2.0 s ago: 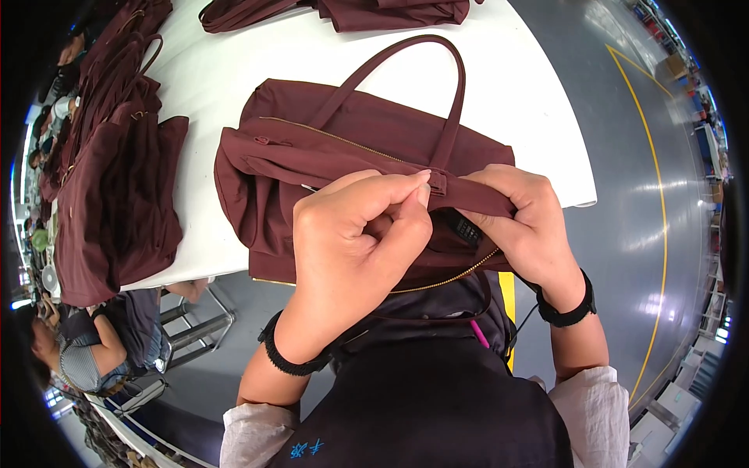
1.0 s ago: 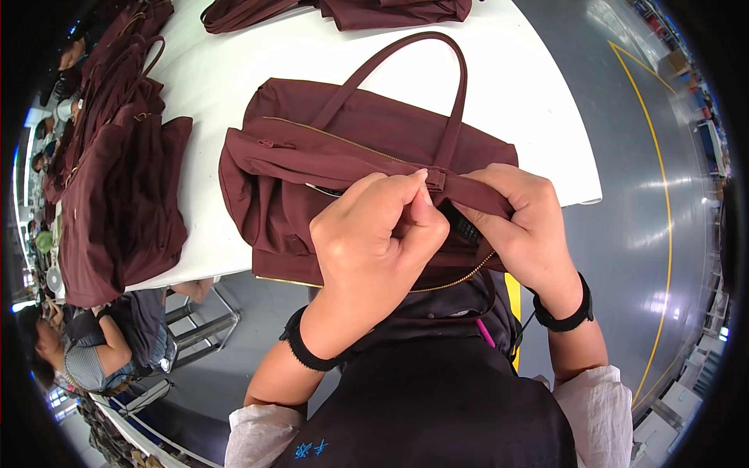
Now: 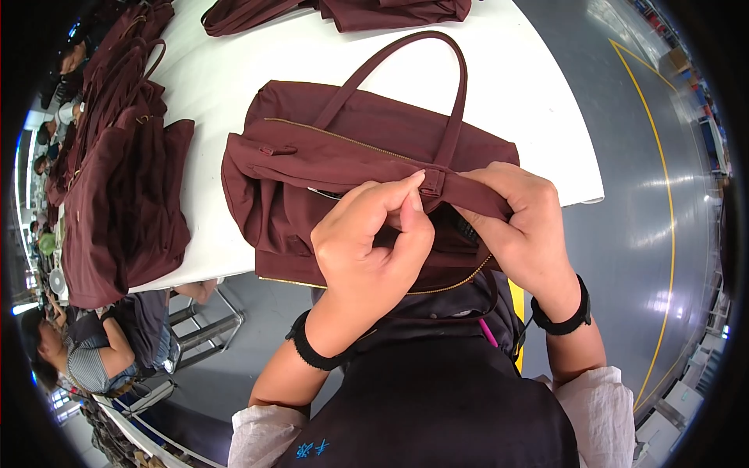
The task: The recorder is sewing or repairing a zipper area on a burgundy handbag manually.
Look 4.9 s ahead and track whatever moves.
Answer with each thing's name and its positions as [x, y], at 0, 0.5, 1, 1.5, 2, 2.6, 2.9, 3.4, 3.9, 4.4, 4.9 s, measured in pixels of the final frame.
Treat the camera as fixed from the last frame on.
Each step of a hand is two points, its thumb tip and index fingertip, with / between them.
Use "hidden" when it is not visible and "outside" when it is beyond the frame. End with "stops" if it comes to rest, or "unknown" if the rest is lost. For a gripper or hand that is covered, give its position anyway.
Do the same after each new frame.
left hand: [414, 201]/[417, 177] [412, 197]/[417, 172] [405, 200]/[413, 172] [407, 203]/[412, 180] [401, 202]/[408, 182] [403, 193]/[415, 188] [407, 194]/[412, 196] [406, 199]/[409, 185] [404, 200]/[405, 177] [349, 244]/[346, 247] [313, 264]/[319, 245]
right hand: [465, 203]/[456, 185] [460, 202]/[453, 185] [457, 199]/[451, 181] [462, 201]/[454, 176] [462, 206]/[456, 175] [468, 199]/[459, 173] [467, 199]/[464, 172] [460, 198]/[457, 172] [455, 198]/[450, 170] [482, 177]/[473, 148] [511, 143]/[496, 105]

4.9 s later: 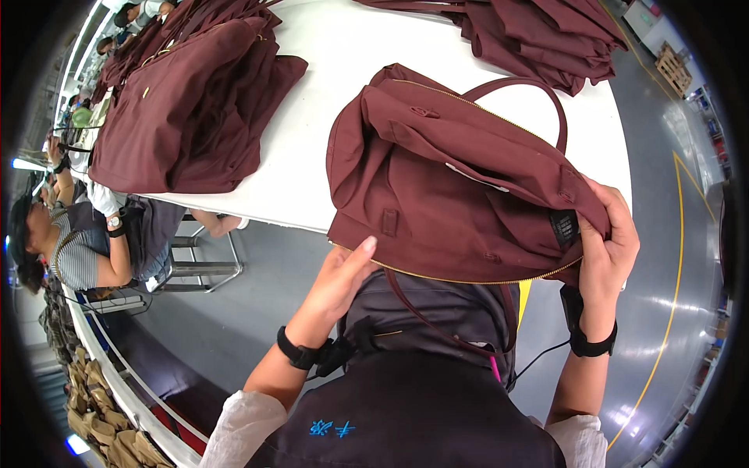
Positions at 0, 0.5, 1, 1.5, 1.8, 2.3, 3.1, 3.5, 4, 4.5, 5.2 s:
burgundy handbag with gold zipper: [462, 181] [450, 190] [448, 192] [444, 151] [435, 147] [413, 148] [403, 162] [401, 164] [397, 162] [413, 173] [437, 175]
left hand: [376, 244]/[383, 230] [393, 243]/[387, 206] [395, 231]/[391, 206] [369, 153]/[364, 131] [356, 155]/[352, 133] [325, 214]/[379, 185] [449, 239]/[461, 215] [444, 234]/[456, 212] [403, 211]/[413, 171] [388, 204]/[421, 159] [406, 219]/[447, 177]
right hand: [582, 212]/[584, 180] [588, 211]/[592, 187] [563, 304]/[590, 266] [498, 235]/[518, 202] [497, 214]/[508, 202] [492, 214]/[502, 206] [490, 229]/[488, 211] [492, 244]/[489, 220] [504, 282]/[495, 257] [458, 240]/[451, 225] [472, 250]/[492, 237]

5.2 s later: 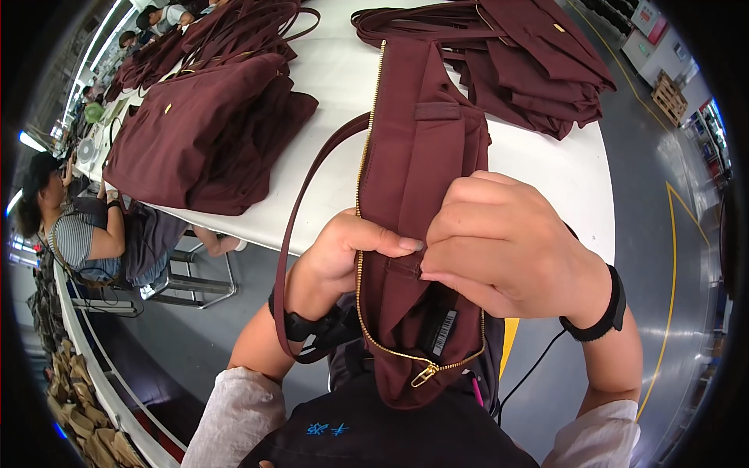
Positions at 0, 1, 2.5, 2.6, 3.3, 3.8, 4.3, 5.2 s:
burgundy handbag with gold zipper: [421, 216] [418, 216] [421, 213] [422, 214] [407, 216] [404, 218] [405, 221] [410, 220]
left hand: [395, 251]/[430, 218] [393, 243]/[434, 232] [392, 238]/[428, 233] [392, 241]/[428, 232] [409, 277]/[429, 213] [412, 284]/[424, 223] [406, 291]/[426, 229] [412, 299]/[437, 244]
right hand: [447, 277]/[463, 267] [433, 269]/[446, 260] [432, 266]/[439, 258] [434, 265]/[447, 260] [448, 274]/[453, 264] [442, 283]/[449, 273] [436, 292]/[447, 282] [448, 290]/[459, 283]

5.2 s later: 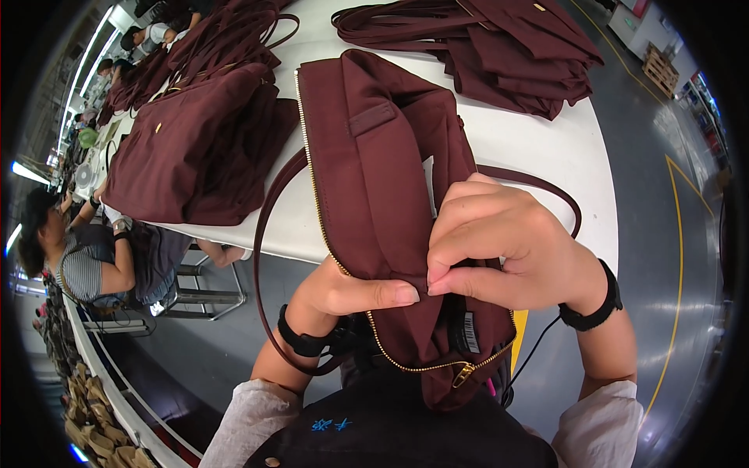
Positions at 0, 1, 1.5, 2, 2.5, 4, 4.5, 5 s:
burgundy handbag with gold zipper: [398, 216] [397, 217] [402, 215] [405, 213] [402, 214] [399, 219] [396, 216] [403, 197]
left hand: [407, 296]/[429, 239] [400, 284]/[423, 225] [399, 283]/[426, 222] [396, 275]/[422, 213] [398, 276]/[424, 216] [400, 264]/[417, 214] [410, 267]/[419, 223] [419, 247]/[419, 211]
right hand: [442, 285]/[452, 277] [436, 282]/[443, 274] [431, 272]/[439, 270] [439, 261]/[445, 256] [443, 273]/[445, 266] [471, 225]/[476, 215] [536, 240]/[544, 240] [499, 264]/[488, 218]

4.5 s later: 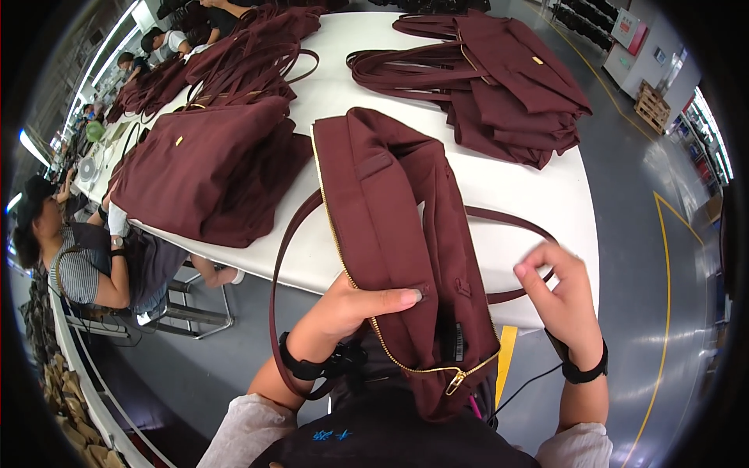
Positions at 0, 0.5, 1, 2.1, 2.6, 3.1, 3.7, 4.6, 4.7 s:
burgundy handbag with gold zipper: [404, 252] [411, 237] [422, 218] [426, 206] [455, 189] [440, 215] [471, 220] [459, 200] [458, 199]
left hand: [414, 295]/[422, 259] [421, 279]/[422, 249] [447, 272]/[451, 248] [408, 291]/[435, 264] [388, 251]/[395, 238] [420, 252]/[409, 239] [435, 264]/[451, 260] [426, 237]/[434, 212] [416, 212]/[425, 191]
right hand: [520, 276]/[527, 276] [487, 296]/[480, 257] [527, 257]/[538, 217] [472, 257]/[466, 241] [539, 195]/[542, 179] [521, 250]/[514, 245] [576, 226]/[575, 175] [587, 202]/[569, 182] [578, 209]/[564, 192]

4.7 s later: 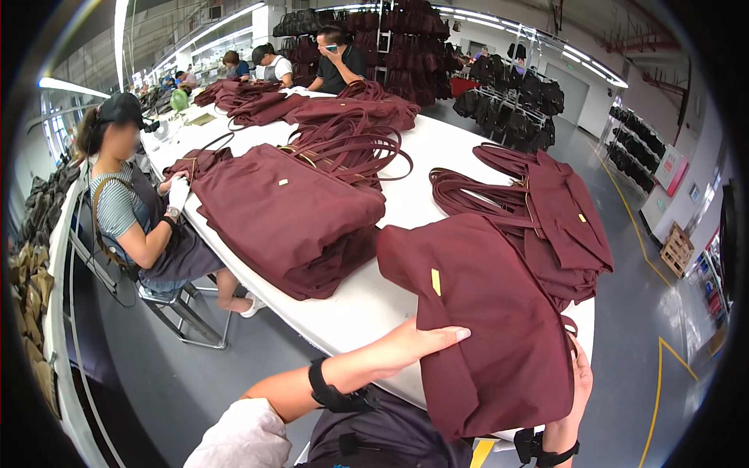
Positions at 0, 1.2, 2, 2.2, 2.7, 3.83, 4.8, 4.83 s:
burgundy handbag with gold zipper: [491, 325] [264, 197] [317, 171] [290, 149] [289, 195] stops
burgundy handbag with gold zipper: [564, 215] [564, 215] [564, 215] [564, 215] [564, 215] [442, 362] [427, 358] [427, 358]
left hand: [464, 328]/[468, 313] [180, 167]/[197, 164] [283, 204]/[288, 172] [240, 161]/[239, 141] [215, 207]/[184, 182] [396, 346]/[392, 311] [340, 363]/[317, 336] [341, 365]/[321, 337]
right hand: [573, 346]/[566, 333] [437, 333]/[429, 320] [386, 225]/[400, 203] [371, 154]/[384, 140] [434, 205]/[456, 178] [491, 279]/[501, 261] [495, 296]/[500, 290] [498, 295]/[503, 290]

